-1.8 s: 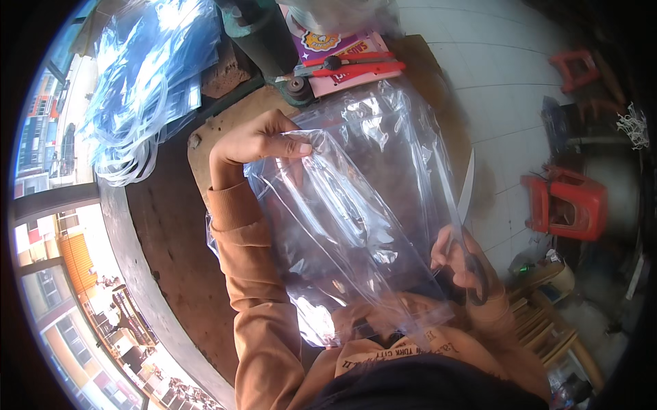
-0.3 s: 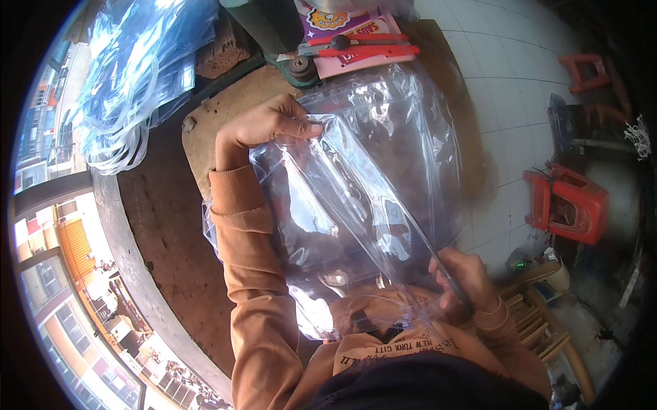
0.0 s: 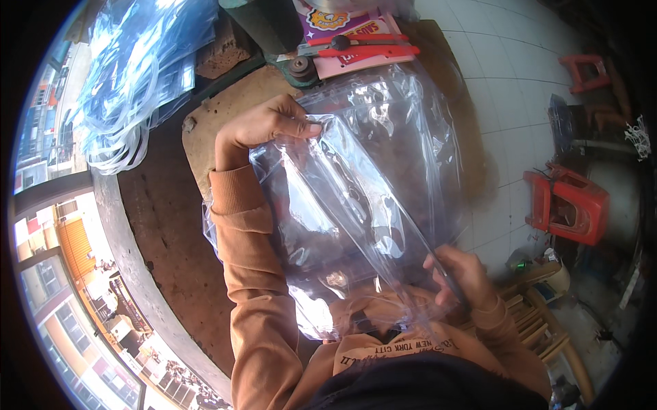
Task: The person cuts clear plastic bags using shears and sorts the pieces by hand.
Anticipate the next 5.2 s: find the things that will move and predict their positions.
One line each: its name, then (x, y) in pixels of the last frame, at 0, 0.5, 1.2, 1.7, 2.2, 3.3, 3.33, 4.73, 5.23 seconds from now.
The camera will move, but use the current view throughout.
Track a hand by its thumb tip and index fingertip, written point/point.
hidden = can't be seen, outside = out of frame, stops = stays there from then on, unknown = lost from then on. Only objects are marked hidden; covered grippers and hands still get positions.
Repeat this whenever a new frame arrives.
black-handled metal shears: (429, 253) (430, 251) (431, 250) (430, 249) (431, 246) (424, 238) (424, 238) (423, 232) (421, 229)
right hand: (425, 303)/(429, 265) (427, 308)/(431, 267) (424, 302)/(431, 266) (432, 309)/(433, 263) (425, 300)/(432, 261) (425, 292)/(427, 251) (424, 291)/(427, 251) (415, 279)/(425, 247) (413, 276)/(423, 245)

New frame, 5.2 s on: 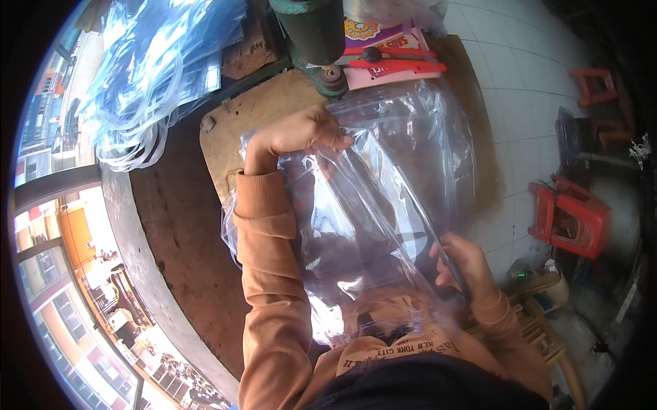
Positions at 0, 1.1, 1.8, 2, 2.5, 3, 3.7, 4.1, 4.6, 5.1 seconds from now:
black-handled metal shears: (435, 240) (440, 242) (436, 239) (432, 244) (449, 242) (460, 246) (456, 225) (453, 217) stops
clear plastic bag with handles: (357, 234) (360, 234) (359, 233) (357, 235) (348, 212) (352, 202) stops
left hand: (352, 142)/(334, 153) (353, 142)/(334, 154) (352, 147)/(338, 157) (338, 164)/(345, 110) (385, 237)/(411, 190) (419, 238)/(441, 202) (425, 234)/(433, 194) (425, 230)/(431, 190) (420, 224)/(428, 188) unknown
right hand: (426, 285)/(436, 255) (440, 289)/(435, 259) (426, 284)/(433, 256) (424, 294)/(431, 264) (462, 261)/(432, 244) (461, 273)/(445, 245) (450, 247)/(446, 237) (450, 236)/(447, 230) (447, 235)/(445, 230) (444, 236)/(443, 232)

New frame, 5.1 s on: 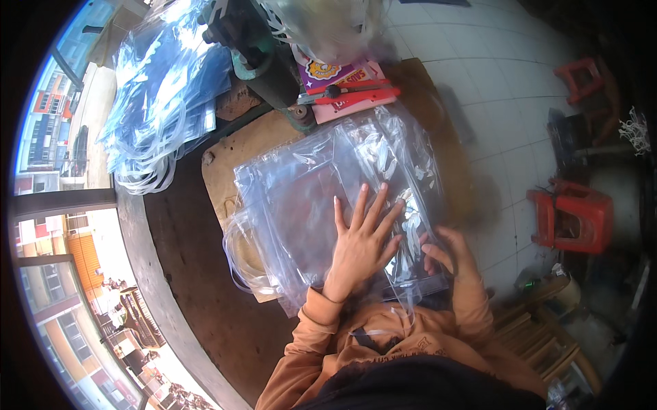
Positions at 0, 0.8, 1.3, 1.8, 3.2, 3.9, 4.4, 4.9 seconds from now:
black-handled metal shears: (431, 231) (431, 241) (437, 247) (443, 267) (442, 256) (442, 259) (445, 285) (439, 286)
clear plastic bag with handles: (332, 218) (331, 218) (334, 216) (334, 219) (338, 226) (335, 222) (342, 257) (334, 261)
right hand: (422, 247)/(423, 244) (420, 265)/(419, 248) (424, 272)/(427, 247) (438, 290)/(437, 279) (434, 280)/(438, 265) (431, 291)/(436, 272) (456, 332)/(442, 304) (447, 336)/(431, 297)

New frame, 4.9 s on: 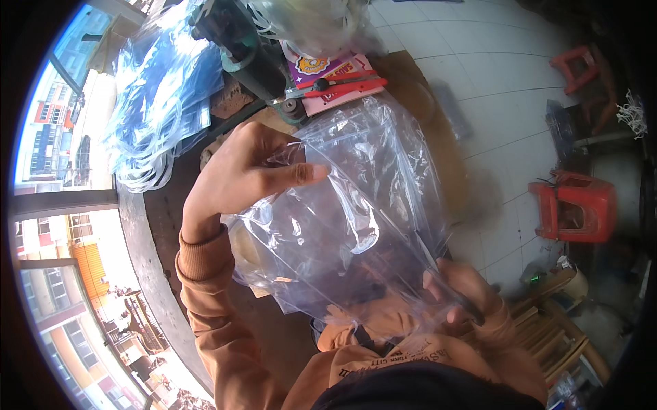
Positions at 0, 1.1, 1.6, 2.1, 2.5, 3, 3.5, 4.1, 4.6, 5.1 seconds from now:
black-handled metal shears: (437, 274) (447, 225) (438, 224) (442, 218) (446, 218) (450, 218) (454, 228) (457, 238) (439, 260) (440, 266)
clear plastic bag with handles: (323, 246) (99, 269) (318, 233) (313, 225) (313, 221) (315, 221) (314, 223) (323, 239) stops
left hand: (317, 174)/(289, 181) (139, 313)/(114, 308) (406, 302)/(391, 261) (413, 304)/(410, 262) (415, 305)/(408, 261) (414, 306)/(406, 261) (421, 318)/(403, 263) (400, 219)/(398, 212) (403, 218)/(400, 208) (404, 217)/(401, 206)
right hand: (448, 326)/(430, 287) (437, 257)/(438, 238) (407, 256)/(417, 231) (419, 242)/(425, 223) (421, 245)/(428, 219) (426, 247)/(434, 222) (430, 258)/(438, 230) (437, 267)/(441, 239) (426, 302)/(446, 273) (425, 301)/(445, 273)

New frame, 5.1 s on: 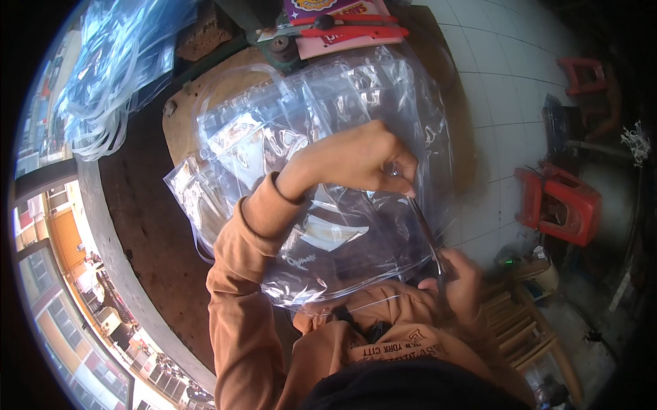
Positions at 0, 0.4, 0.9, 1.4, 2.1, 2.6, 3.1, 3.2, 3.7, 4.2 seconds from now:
black-handled metal shears: (433, 249) (435, 253) (430, 235) (430, 247) (434, 266) (437, 266) (435, 256) (435, 255) (435, 254) (435, 249)
clear plastic bag with handles: (306, 210) (304, 209) (305, 208) (308, 207) (298, 199) (306, 204) stops
left hand: (405, 194)/(402, 181) (403, 181)/(401, 174) (405, 187)/(399, 176) (403, 187)/(400, 175) (414, 298)/(416, 249) (404, 301)/(421, 254) (412, 305)/(424, 260) (414, 305)/(424, 262) (419, 311)/(430, 268) (417, 310)/(432, 268)
right hand: (414, 285)/(437, 257) (418, 291)/(430, 262) (409, 280)/(435, 244) (418, 289)/(429, 257) (455, 291)/(428, 280) (442, 308)/(428, 276) (437, 307)/(431, 275) (437, 308)/(432, 275) (436, 309)/(432, 272) (435, 308)/(430, 268)

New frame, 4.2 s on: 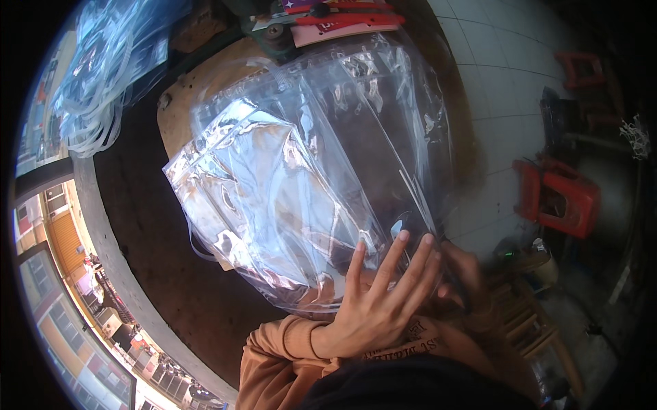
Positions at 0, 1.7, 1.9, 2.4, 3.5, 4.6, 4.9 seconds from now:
left hand: (420, 302)/(433, 258) (414, 298)/(430, 262) (416, 298)/(431, 261) (416, 298)/(430, 261) (415, 302)/(424, 274) (417, 302)/(434, 266) (417, 302)/(434, 267)
right hand: (438, 298)/(431, 259) (428, 290)/(424, 253) (432, 289)/(425, 253) (427, 284)/(421, 250) (424, 276)/(422, 243) (437, 290)/(430, 254) (431, 292)/(430, 255)

